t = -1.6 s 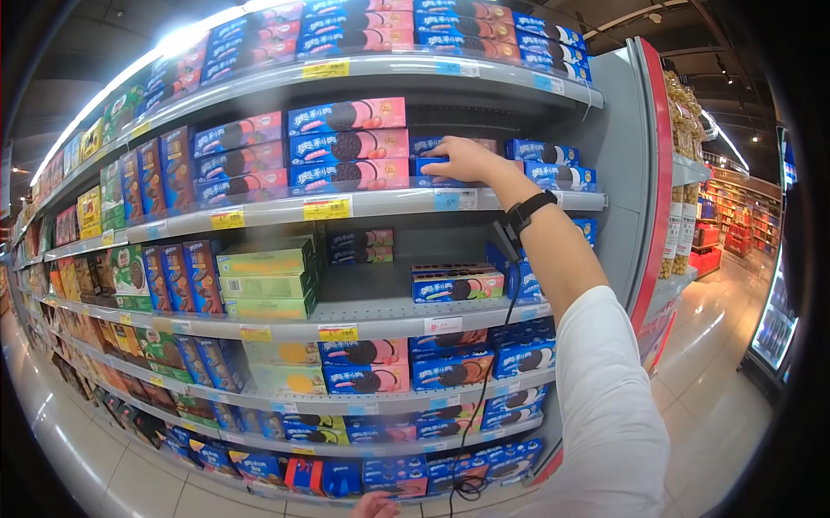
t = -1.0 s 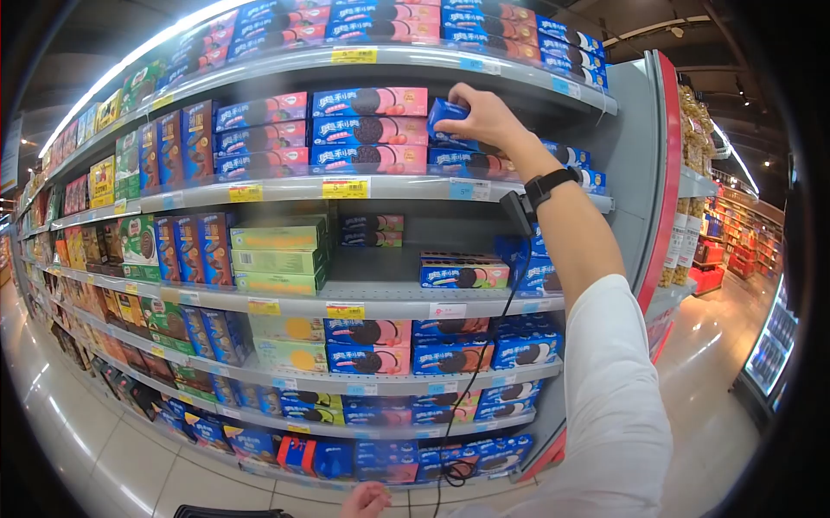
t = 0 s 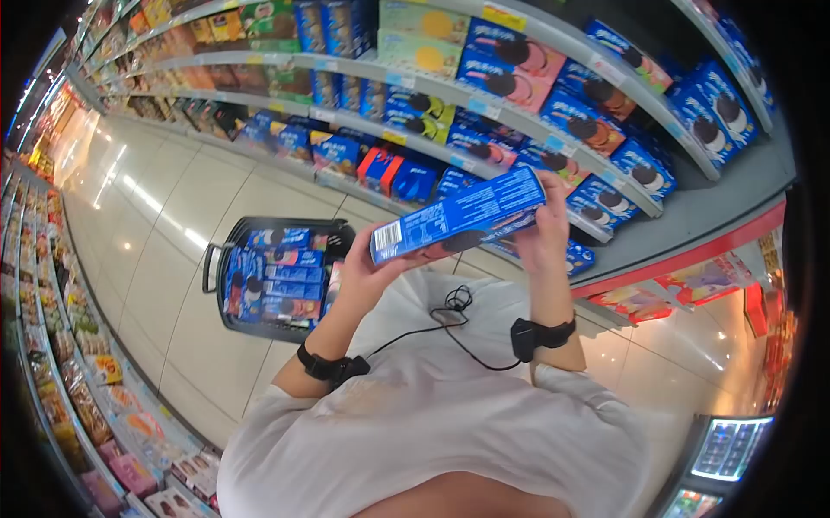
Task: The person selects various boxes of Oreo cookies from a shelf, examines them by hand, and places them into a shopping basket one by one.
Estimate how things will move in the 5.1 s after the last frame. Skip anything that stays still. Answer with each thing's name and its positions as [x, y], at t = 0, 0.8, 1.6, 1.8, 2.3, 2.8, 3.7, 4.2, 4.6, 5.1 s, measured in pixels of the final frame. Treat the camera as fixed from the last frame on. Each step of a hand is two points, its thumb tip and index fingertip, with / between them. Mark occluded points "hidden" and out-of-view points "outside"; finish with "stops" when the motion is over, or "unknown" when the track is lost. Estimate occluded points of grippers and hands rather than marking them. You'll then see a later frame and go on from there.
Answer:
blue and brown Oreo box: [456, 218] [322, 245] [285, 273] [304, 260] hidden hidden hidden hidden hidden hidden
left hand: [403, 265]/[392, 225] [348, 254]/[344, 250] [306, 274]/[306, 285] [326, 266]/[331, 270] [429, 247]/[432, 244] [465, 263]/[468, 263] [488, 248]/[490, 247] [490, 249]/[492, 250] [506, 253]/[506, 253] [510, 260]/[507, 262]
right hand: [541, 209]/[534, 171] [403, 284]/[393, 265] [421, 286]/[413, 274] [438, 269]/[429, 255] [591, 183]/[584, 167] [729, 58]/[732, 55] unknown

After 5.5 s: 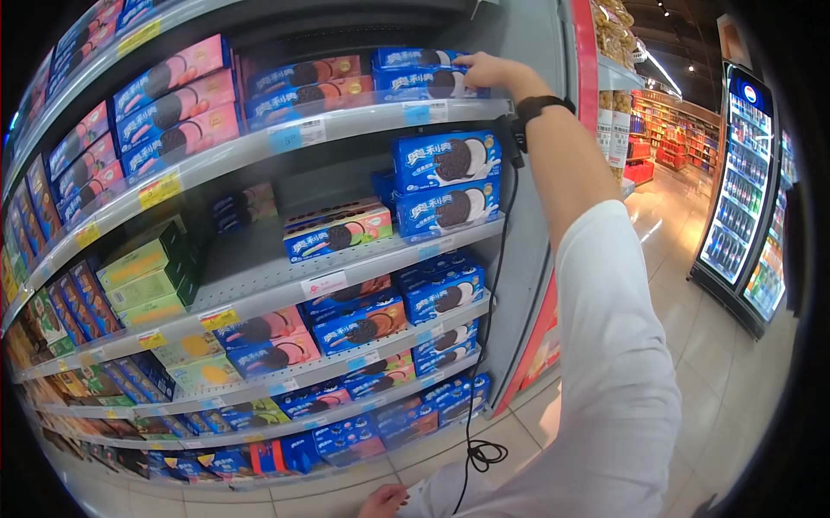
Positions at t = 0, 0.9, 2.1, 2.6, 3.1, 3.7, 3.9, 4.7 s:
blue original Oreo box: [425, 82] [417, 477] outside outside outside outside outside outside
left hand: [402, 494]/[403, 490] [411, 514]/[407, 499] outside outside outside outside outside outside
right hand: [471, 85]/[458, 68] [473, 461]/[455, 432] outside/[410, 500] [459, 513]/[450, 480] outside/[459, 509] [460, 489]/[443, 488] [443, 485]/[427, 484] [382, 516]/[371, 499]

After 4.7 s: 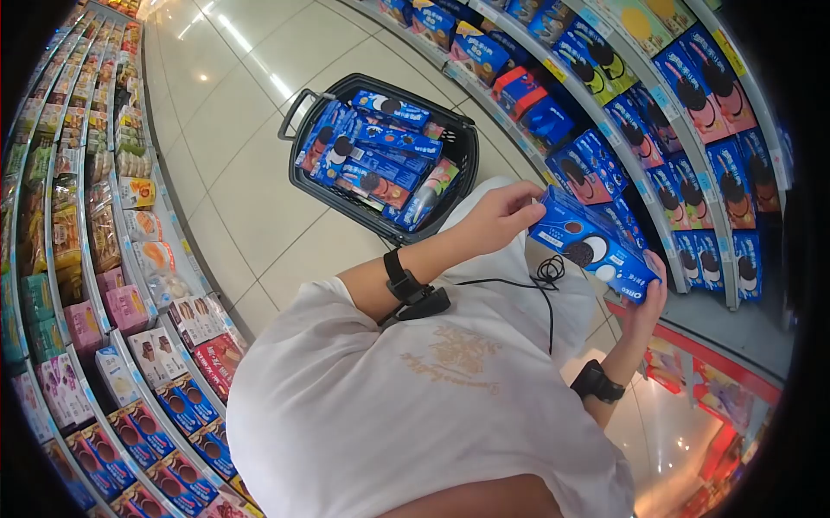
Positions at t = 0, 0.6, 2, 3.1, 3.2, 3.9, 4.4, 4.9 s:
blue original Oreo box: [591, 243] [526, 219] [366, 203] [365, 200] [364, 196] hidden hidden hidden
left hand: [541, 211]/[547, 205] [465, 154]/[473, 175] [350, 192]/[338, 172] [377, 203]/[364, 177] [398, 212]/[390, 187] [398, 228]/[383, 190] [533, 219]/[534, 190] [539, 285]/[550, 277]
right hand: [657, 279]/[651, 252] [587, 262]/[589, 230] [397, 233]/[400, 207] [390, 231]/[393, 207] [392, 222]/[392, 217] [641, 205]/[631, 183] [732, 354]/[745, 323] [754, 337]/[760, 316]

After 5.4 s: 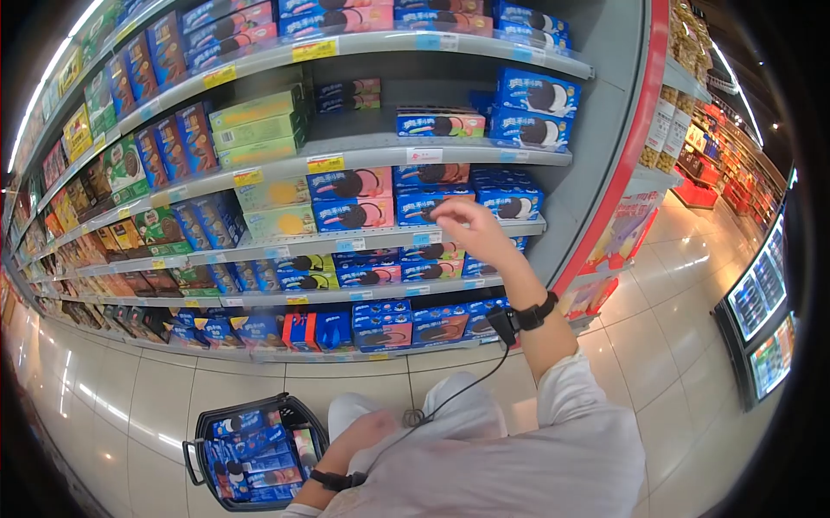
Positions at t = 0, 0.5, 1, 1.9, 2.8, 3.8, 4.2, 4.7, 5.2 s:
blue, pink and green Oreo box: [441, 126] [441, 126] [436, 125] [431, 121] [414, 111] [375, 377] [339, 417] [277, 451] [276, 474]
left hand: [394, 425]/[394, 420] [374, 427]/[371, 417] [387, 427]/[384, 416] [385, 425]/[382, 417] [389, 432]/[385, 421] [333, 415]/[327, 399] [295, 430]/[304, 428] [240, 457]/[245, 453] [251, 482]/[239, 483]
right hand: [441, 222]/[436, 214] [426, 116]/[432, 99] [419, 124]/[430, 106] [406, 132]/[404, 107] [422, 119]/[408, 99] [416, 361]/[412, 332] [375, 409]/[357, 390] [329, 440]/[320, 429] [338, 425]/[334, 422]

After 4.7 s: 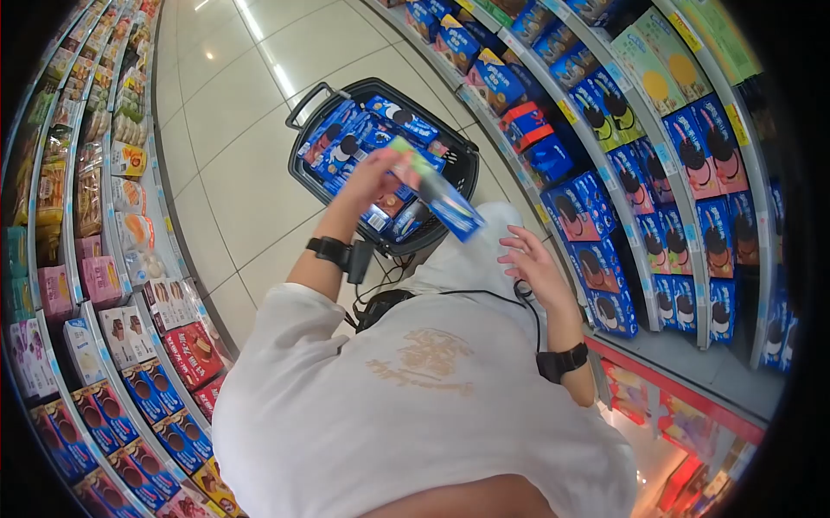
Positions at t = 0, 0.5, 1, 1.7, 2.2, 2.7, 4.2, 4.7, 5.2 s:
blue, pink and green Oreo box: [436, 189] [380, 192] [371, 185] stops
left hand: [395, 155]/[403, 156] [352, 174]/[339, 163] [430, 237]/[432, 229] [517, 261]/[514, 257] [526, 301]/[524, 304] [522, 278]/[521, 285] [526, 271]/[528, 279] [537, 257]/[537, 261] [566, 246]/[569, 244]
right hand: [513, 253]/[510, 231] [531, 252]/[523, 240] [544, 254]/[536, 242] [609, 315]/[602, 303] [566, 346]/[563, 339] [567, 345]/[564, 334] [589, 308]/[582, 301] unknown

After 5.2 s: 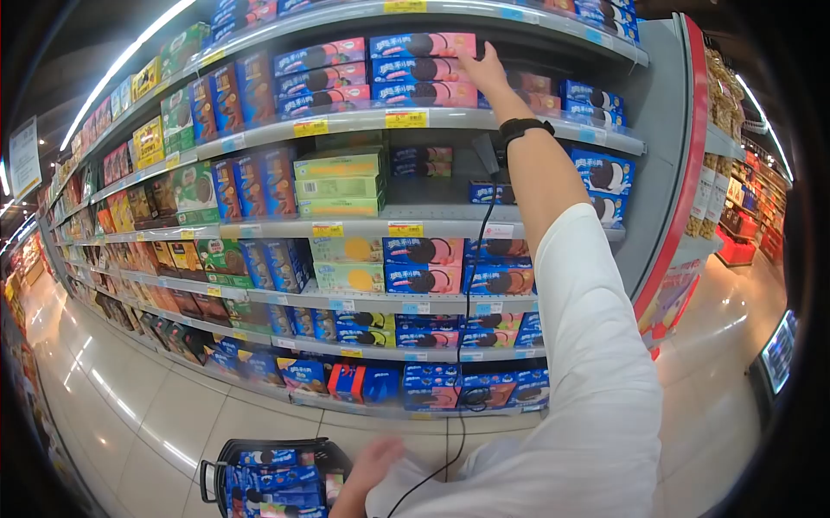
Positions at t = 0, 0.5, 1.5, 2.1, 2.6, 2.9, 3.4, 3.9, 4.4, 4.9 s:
blue and pink Oreo box: [423, 45] [429, 40] [383, 432] [322, 457] [305, 485] [288, 479] [267, 498] stops
blue and pink Oreo box: [423, 70] [423, 70] [423, 70] [423, 70] [423, 70] [423, 70] [423, 70] [422, 68] [420, 70] [456, 64]
left hand: [398, 450]/[402, 445] [402, 461]/[406, 455] [411, 442]/[404, 424] [339, 464]/[321, 450] [301, 487]/[304, 485] [299, 473]/[295, 476] [470, 379]/[480, 352] [469, 356]/[476, 333] [474, 359]/[479, 335] [491, 375]/[488, 353]
right hand: [457, 52]/[488, 43] [464, 40]/[481, 36] [456, 435]/[449, 392] [405, 494]/[384, 483] [417, 471]/[403, 458] [437, 424]/[423, 411] [466, 87]/[477, 79] [452, 69]/[472, 53] [454, 67]/[472, 53] [475, 57]/[479, 45]

